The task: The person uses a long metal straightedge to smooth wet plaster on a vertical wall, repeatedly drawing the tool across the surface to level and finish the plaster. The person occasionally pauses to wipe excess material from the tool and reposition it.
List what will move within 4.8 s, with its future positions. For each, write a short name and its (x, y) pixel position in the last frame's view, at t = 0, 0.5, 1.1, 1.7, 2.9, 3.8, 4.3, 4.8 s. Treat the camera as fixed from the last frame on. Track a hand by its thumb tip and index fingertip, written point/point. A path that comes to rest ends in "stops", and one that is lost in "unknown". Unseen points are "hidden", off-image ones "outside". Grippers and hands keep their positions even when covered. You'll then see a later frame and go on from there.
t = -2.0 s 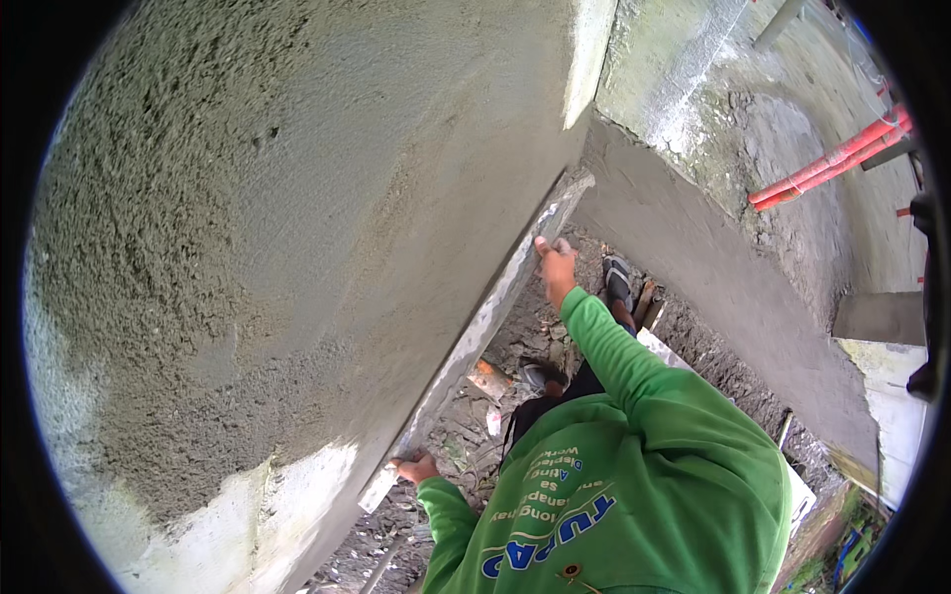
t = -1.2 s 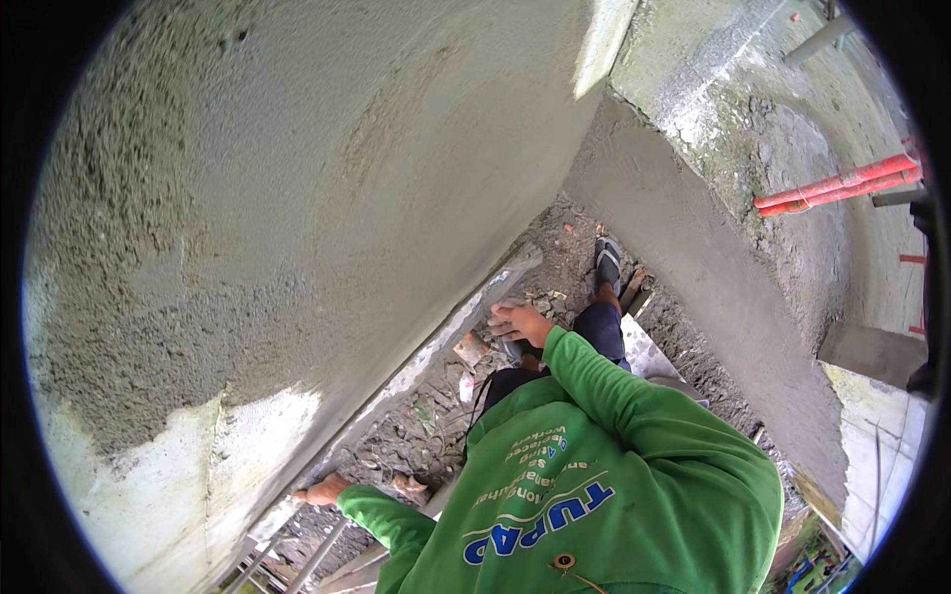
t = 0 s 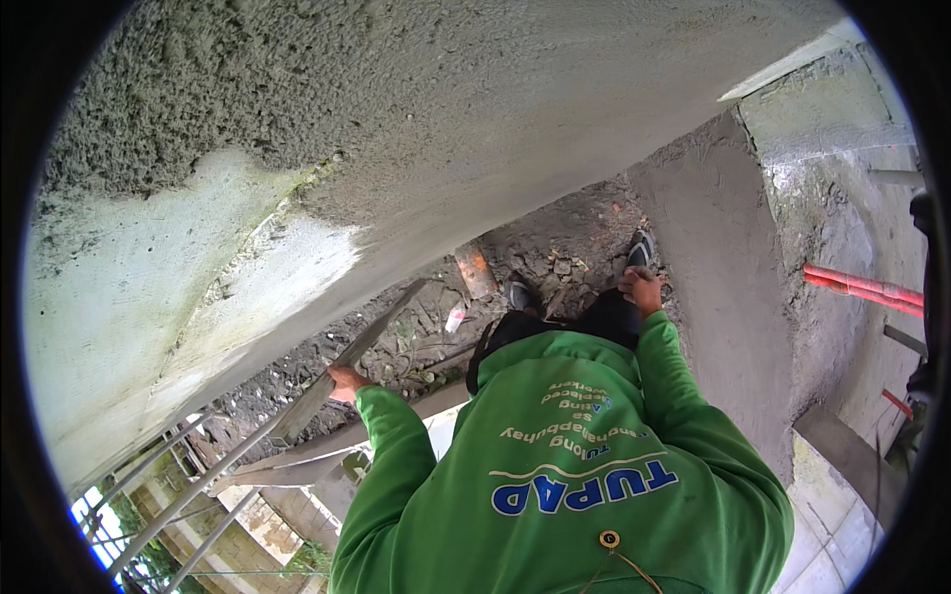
long metal straightedge: (339, 368) (361, 346) (350, 344) (407, 304) (687, 136) (688, 138) (661, 150) (657, 147)
left hand: (327, 364)/(328, 370) (350, 338)/(350, 342) (339, 342)/(331, 348) (441, 290)/(396, 280) (633, 175)/(643, 171) (630, 168)/(635, 160) (599, 184)/(604, 177) (600, 182)/(603, 174)
right hand: (627, 271)/(624, 271) (619, 270)/(618, 270) (609, 270)/(607, 273) (509, 310)/(515, 278) (712, 113)/(724, 138) (713, 115)/(729, 140) (702, 119)/(705, 122) (676, 131)/(681, 127)

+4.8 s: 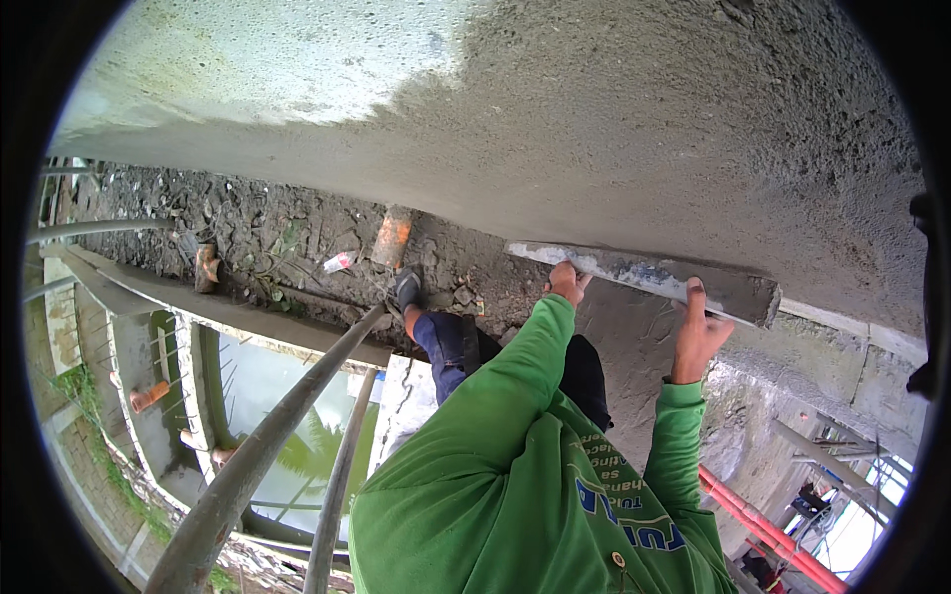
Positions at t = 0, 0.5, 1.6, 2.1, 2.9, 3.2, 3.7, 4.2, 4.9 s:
long metal straightedge: (646, 276) (634, 281) (589, 255) (588, 255) (609, 269) (630, 275) (631, 280) (569, 270) (588, 253)
left hand: (566, 259)/(573, 255) (558, 262)/(567, 262) (512, 240)/(524, 240) (517, 238)/(527, 240) (540, 253)/(550, 253) (563, 258)/(573, 255) (562, 261)/(574, 260) (501, 248)/(512, 248) (518, 239)/(532, 239)
right hand: (695, 282)/(697, 282) (688, 291)/(703, 284) (674, 274)/(685, 265) (667, 273)/(681, 267) (713, 306)/(713, 303) (678, 292)/(700, 284) (693, 301)/(702, 293) (630, 303)/(644, 288) (659, 273)/(680, 258)

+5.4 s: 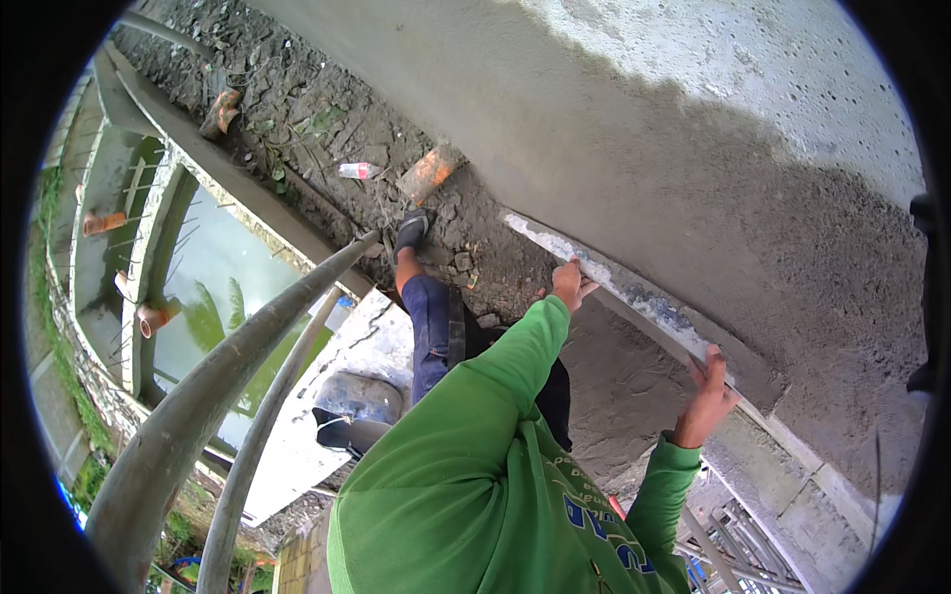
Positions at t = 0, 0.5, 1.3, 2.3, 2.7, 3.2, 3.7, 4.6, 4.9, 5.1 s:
long metal straightedge: (646, 300) (662, 332) (668, 354) (660, 334) (686, 371) (668, 348) (645, 318) (639, 354) (634, 384) (615, 385)
left hand: (575, 256)/(586, 262) (601, 283)/(611, 292) (606, 307)/(617, 314) (592, 282)/(603, 289) (631, 324)/(640, 332) (612, 303)/(620, 313) (587, 272)/(597, 282) (544, 265)/(539, 281) (380, 118)/(376, 116) (287, 26)/(276, 31)
right hand: (717, 352)/(722, 347) (727, 378)/(733, 374) (725, 394)/(742, 386) (729, 392)/(733, 388) (738, 402)/(740, 400) (741, 407)/(733, 403) (729, 391)/(718, 387) (696, 402)/(701, 397) (653, 408)/(648, 409) (618, 386)/(611, 390)

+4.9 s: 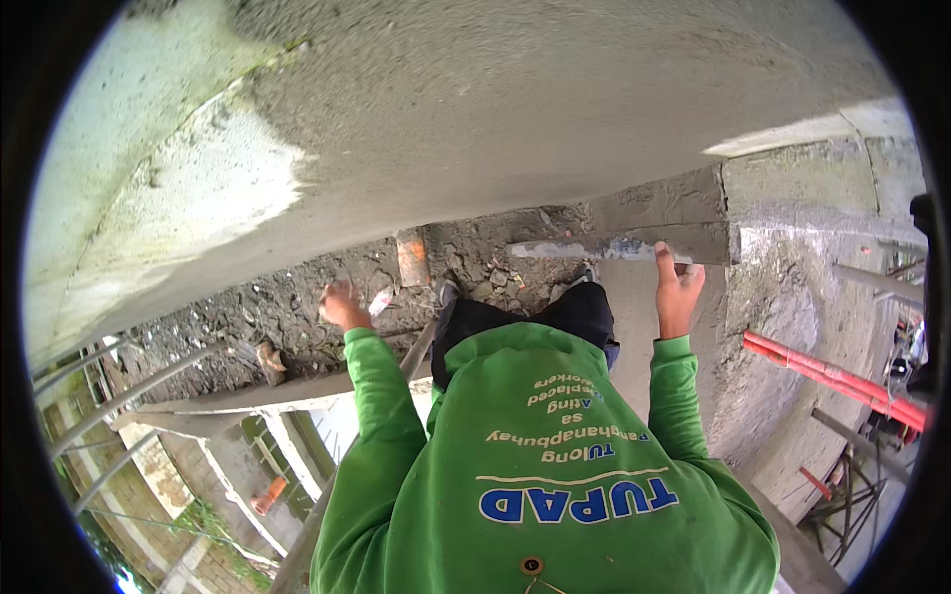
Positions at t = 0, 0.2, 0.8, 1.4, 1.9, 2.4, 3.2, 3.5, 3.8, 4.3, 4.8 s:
long metal straightedge: (627, 248) (627, 258) (670, 186) (638, 176) (686, 172) (661, 166) (557, 178) (534, 187) (611, 166) (575, 176) (534, 178)
left hand: (331, 285)/(330, 284) (233, 312)/(232, 318) (47, 298)/(48, 292) (51, 291)/(47, 298) (55, 284)/(48, 294) stops
right hand: (661, 247)/(663, 250) (627, 258)/(631, 265) (669, 182)/(684, 184) (611, 184)/(638, 178) (667, 171)/(679, 182) (638, 166)/(649, 178) (521, 190)/(543, 186) (511, 193)/(534, 191) (561, 178)/(589, 178) (517, 187)/(539, 187) (492, 193)/(519, 188)

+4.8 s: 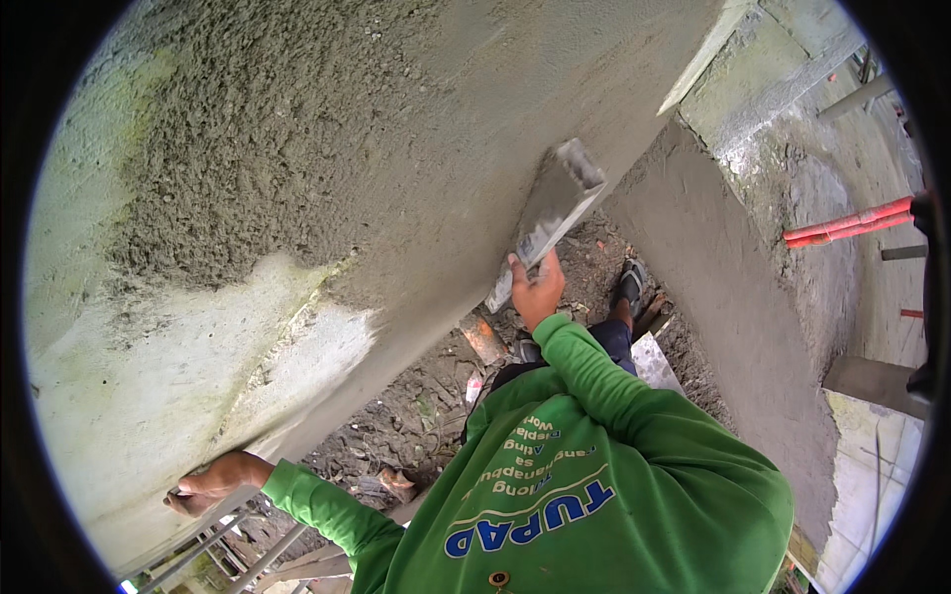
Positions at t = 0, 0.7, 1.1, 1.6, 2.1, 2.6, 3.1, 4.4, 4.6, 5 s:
long metal straightedge: (541, 226) (549, 214) (494, 271) (537, 221) (566, 202) (559, 202) (589, 163) (674, 259) (708, 270) (554, 278)
left hand: (176, 483)/(168, 492) (177, 484)/(171, 498) (174, 479)/(168, 491) (171, 474)/(164, 490) (168, 473)/(161, 486) (172, 472)/(165, 489) (174, 469)/(166, 488) (289, 451)/(288, 456) (352, 436)/(353, 439) (449, 377)/(445, 366)
right hand: (517, 256)/(534, 241) (533, 247)/(548, 232) (498, 286)/(512, 269) (534, 243)/(549, 234) (550, 226)/(567, 219) (547, 224)/(563, 217) (566, 202)/(584, 198) (654, 263)/(661, 267) (681, 270)/(688, 273) (573, 292)/(585, 270)

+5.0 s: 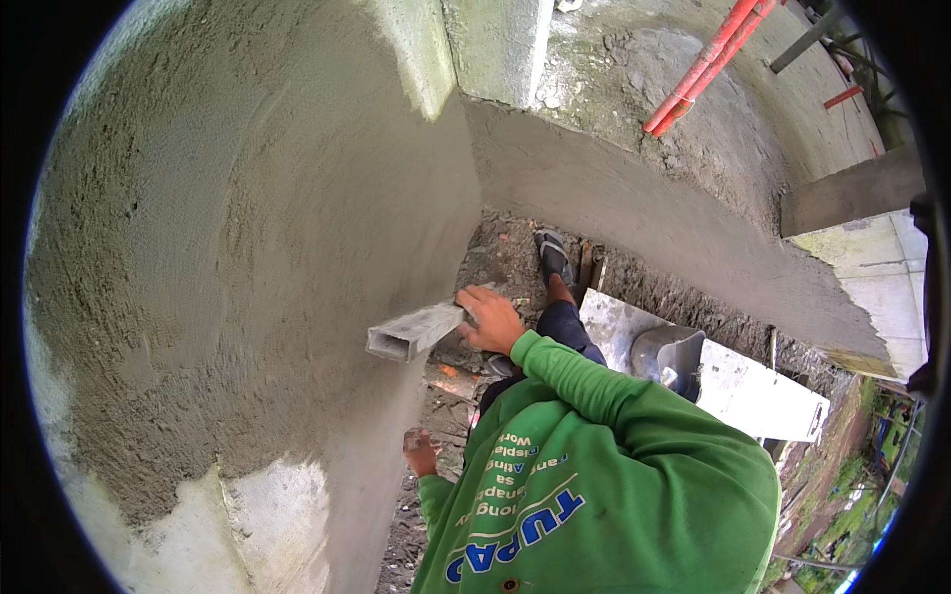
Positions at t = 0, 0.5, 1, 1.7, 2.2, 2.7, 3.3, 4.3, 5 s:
long metal straightedge: (438, 322) (492, 228) (426, 336) (540, 256) (605, 230) (562, 250) (498, 281) (419, 319) (392, 325)
left hand: (431, 437)/(421, 430) (433, 449)/(435, 450) (410, 429)/(401, 419) (434, 446)/(426, 437) (433, 426)/(427, 424) (449, 423)/(447, 419) (477, 416)/(473, 421) (424, 383)/(427, 365) (408, 376)/(419, 364)
right hand: (463, 323)/(461, 298) (489, 265)/(508, 245) (450, 340)/(445, 317) (527, 278)/(537, 255) (598, 234)/(610, 234) (555, 252)/(569, 263) (498, 303)/(492, 288) (401, 341)/(399, 316) (370, 386)/(375, 364)

